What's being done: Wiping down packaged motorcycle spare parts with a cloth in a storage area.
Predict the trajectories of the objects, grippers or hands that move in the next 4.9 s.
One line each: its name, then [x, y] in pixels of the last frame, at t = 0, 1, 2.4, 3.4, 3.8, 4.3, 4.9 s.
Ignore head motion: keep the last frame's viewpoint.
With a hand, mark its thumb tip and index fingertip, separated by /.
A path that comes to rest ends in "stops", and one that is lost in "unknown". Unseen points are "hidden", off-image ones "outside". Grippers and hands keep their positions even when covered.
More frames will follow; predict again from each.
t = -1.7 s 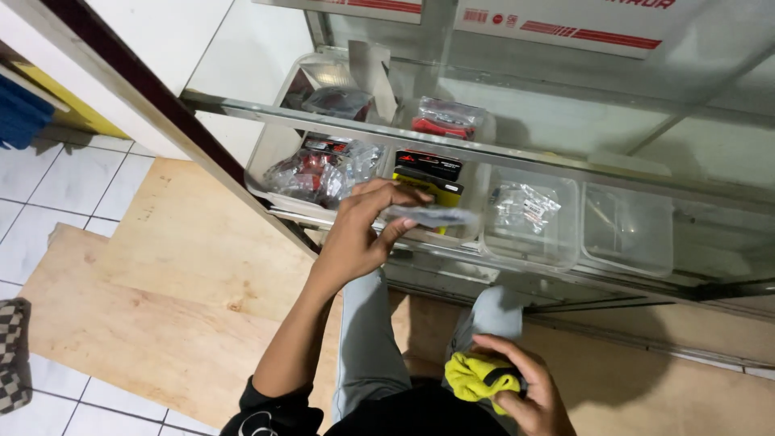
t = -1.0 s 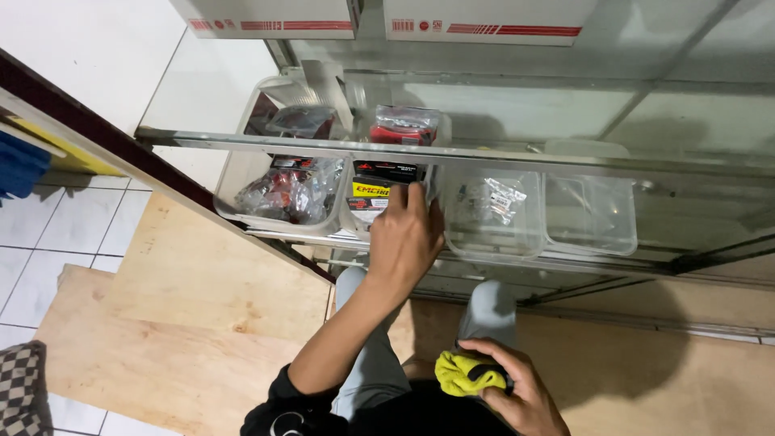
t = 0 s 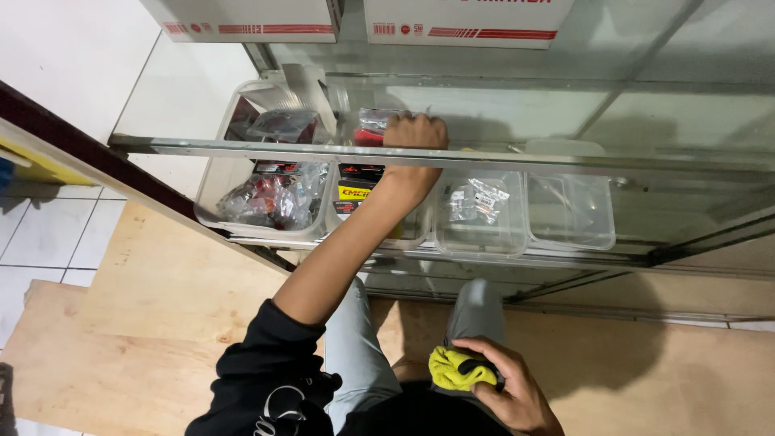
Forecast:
yellow cloth with black trim: [461, 368] [447, 365] [464, 352] [373, 355] [404, 303] [375, 368] [362, 371]
dark ring part in clear bag: [281, 125] [281, 125] [253, 296] [355, 282] [358, 303] [354, 287] [354, 292]
left hand: [435, 126]/[424, 137] [380, 286]/[390, 270] [251, 316]/[259, 289] [318, 298]/[353, 275] [336, 303]/[374, 262] [308, 300]/[351, 267] [306, 301]/[346, 264]
right hand: [481, 394]/[455, 346] [465, 376]/[456, 345] [482, 361]/[463, 329] [389, 369]/[371, 347] [405, 317]/[410, 286] [387, 387]/[374, 340] [375, 386]/[357, 360]

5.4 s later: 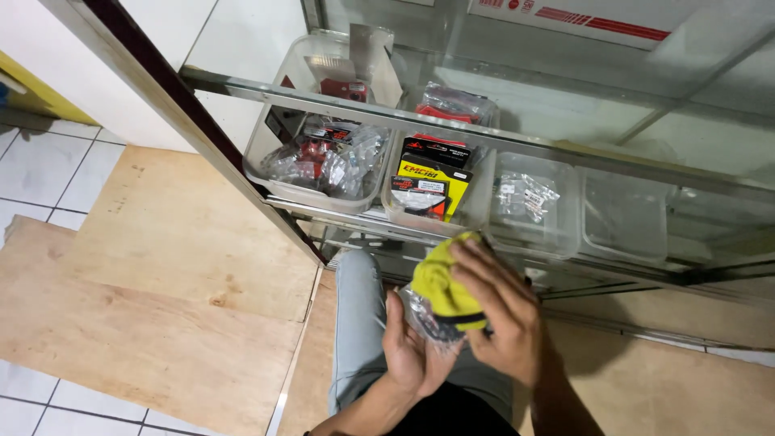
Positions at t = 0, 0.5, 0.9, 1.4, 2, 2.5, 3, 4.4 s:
yellow cloth with black trim: [451, 283] [482, 358] [427, 312] [485, 300] [465, 351] [422, 333] [473, 284] [440, 362]
dark ring part in clear bag: [426, 315] [433, 284] [439, 265] [430, 300] [433, 283] [417, 270] [426, 307] [428, 282]
left hand: [393, 292]/[445, 275] [363, 289]/[437, 260] [369, 293]/[438, 277] [368, 295]/[441, 258] [360, 290]/[427, 250] [369, 284]/[416, 269] [375, 298]/[441, 273] [363, 287]/[421, 290]
right hand: [460, 297]/[454, 265] [493, 375]/[476, 338] [433, 331]/[431, 297] [487, 327]/[494, 279] [474, 374]/[478, 332] [439, 356]/[434, 327] [477, 304]/[488, 272] [462, 392]/[443, 342]

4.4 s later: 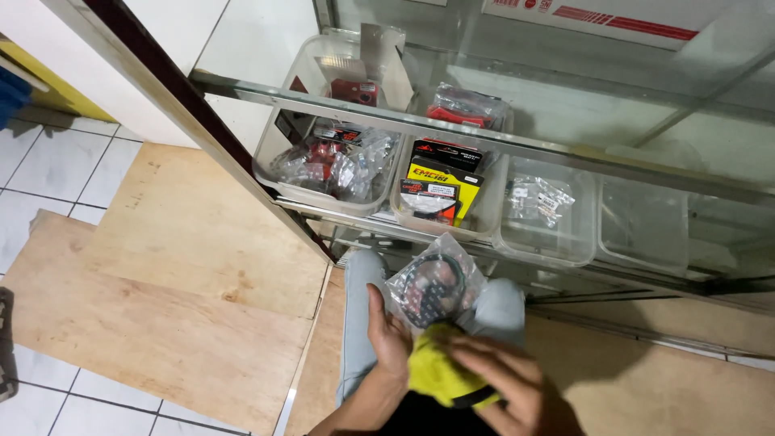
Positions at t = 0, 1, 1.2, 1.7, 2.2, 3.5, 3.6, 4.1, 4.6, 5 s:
yellow cloth with black trim: [446, 367] [492, 294] [465, 308] [493, 321] [418, 362] [432, 305] [421, 335] [490, 288] [427, 365] [444, 279]
dark ring part in clear bag: [435, 285] [436, 307] [423, 289] [426, 289] [421, 281] [442, 258] [433, 270] [434, 299] [435, 281] [421, 306]
left hand: [369, 289]/[428, 293] [392, 297]/[448, 277] [387, 291]/[436, 270] [371, 292]/[427, 266] [353, 293]/[409, 279] [373, 289]/[435, 255] [360, 286]/[421, 250] [369, 292]/[442, 254] [361, 279]/[424, 244] [397, 279]/[449, 262]
right hand: [468, 398]/[449, 347] [506, 325]/[498, 287] [475, 327]/[469, 296] [516, 364]/[506, 318] [437, 385]/[421, 353] [446, 328]/[437, 297] [426, 355]/[419, 327] [494, 310]/[505, 269] [442, 392]/[431, 354] [453, 298]/[454, 269]

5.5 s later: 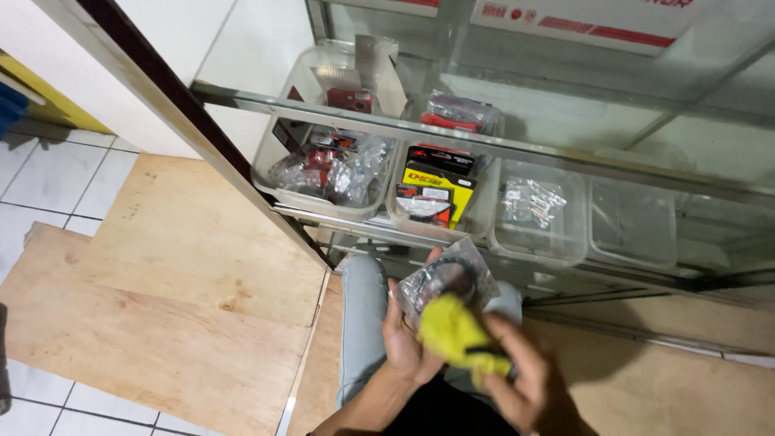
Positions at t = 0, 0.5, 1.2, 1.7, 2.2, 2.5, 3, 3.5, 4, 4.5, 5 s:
yellow cloth with black trim: [461, 337] [410, 347] [411, 355] [500, 281] [414, 358] [493, 330] [427, 351] [476, 296] [482, 355] [438, 311] [487, 351]
dark ring part in clear bag: [446, 281] [449, 289] [434, 281] [437, 295] [431, 280] [436, 286] [427, 284] [429, 314] [426, 287] [413, 282] [429, 297]
left hand: [394, 281]/[439, 251] [410, 290]/[457, 270] [377, 290]/[445, 269] [393, 292]/[441, 248] [379, 287]/[432, 267] [388, 287]/[443, 265] [381, 286]/[432, 288] [414, 291]/[456, 289] [382, 273]/[417, 263] [380, 276]/[441, 283] [376, 276]/[442, 273]
right hand: [490, 377]/[489, 321] [419, 372]/[415, 336] [426, 380]/[416, 347] [496, 302]/[514, 271] [421, 382]/[419, 347] [511, 372]/[504, 311] [449, 380]/[435, 343] [490, 314]/[481, 296] [495, 371]/[488, 350] [444, 326]/[428, 310] [490, 363]/[499, 342]

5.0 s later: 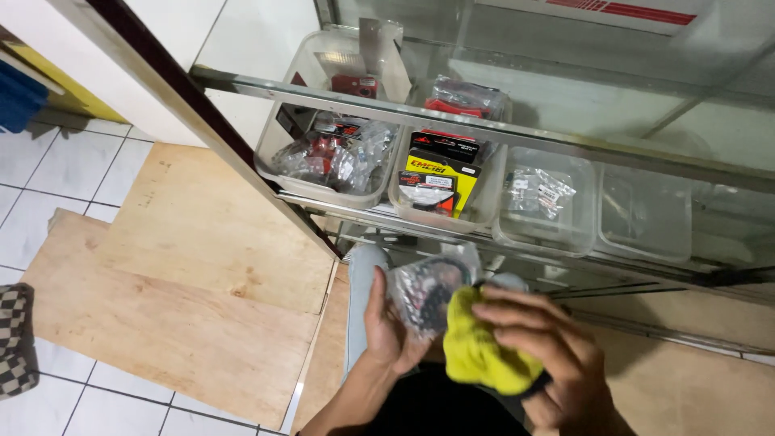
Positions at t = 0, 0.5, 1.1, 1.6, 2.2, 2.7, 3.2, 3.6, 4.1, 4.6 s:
yellow cloth with black trim: [484, 345] [436, 345] [439, 291] [479, 343] [459, 332] [434, 294] [476, 356] [462, 351] [452, 285] [511, 316]
dark ring part in clear bag: [429, 289] [434, 279] [404, 304] [426, 284] [418, 280] [403, 283] [458, 330] [434, 301] [409, 283] [423, 280]
left hand: [376, 267]/[443, 265] [393, 270]/[425, 266] [396, 274]/[438, 268] [387, 271]/[429, 244] [381, 269]/[413, 240] [404, 277]/[426, 244] [450, 351]/[475, 320] [411, 303]/[433, 276] [391, 304]/[433, 248] [370, 275]/[423, 239]
right hand: [487, 358]/[496, 337] [444, 368]/[420, 348] [453, 308]/[431, 290] [478, 354]/[487, 339] [485, 351]/[465, 325] [454, 307]/[439, 288] [495, 355]/[470, 308] [469, 340]/[449, 317] [444, 299]/[453, 282] [529, 356]/[521, 307]

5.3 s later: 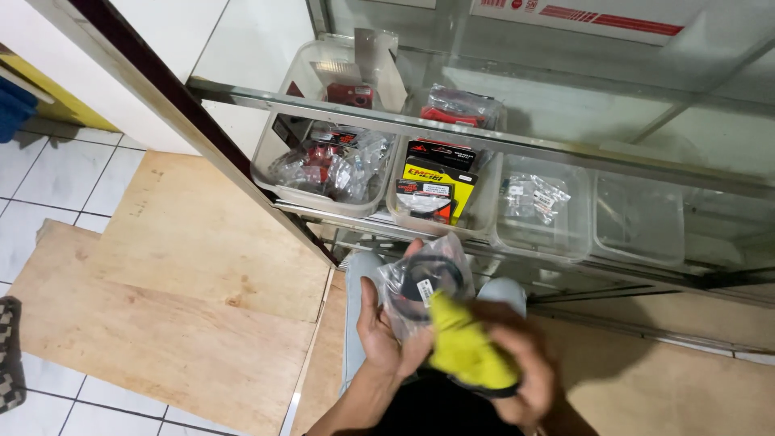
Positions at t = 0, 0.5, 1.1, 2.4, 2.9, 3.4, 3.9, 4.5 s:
yellow cloth with black trim: [470, 349] [405, 352] [427, 292] [494, 335] [454, 279] [472, 352] [415, 335] [452, 277]
dark ring part in clear bag: [424, 283] [422, 278] hidden [426, 306] [418, 287] [420, 281] [434, 275] [425, 310]
left hand: [366, 277]/[420, 244] [372, 271]/[407, 239] [394, 280]/[437, 264] [396, 298]/[417, 264] [400, 287]/[423, 245] [370, 280]/[410, 239] [364, 289]/[428, 255] [375, 290]/[452, 264]
right hand: [478, 382]/[477, 326] [413, 372]/[406, 345] [428, 307]/[423, 286] [511, 353]/[486, 296] [458, 295]/[466, 277] [479, 385]/[486, 332] [422, 360]/[414, 327] [461, 298]/[461, 264]

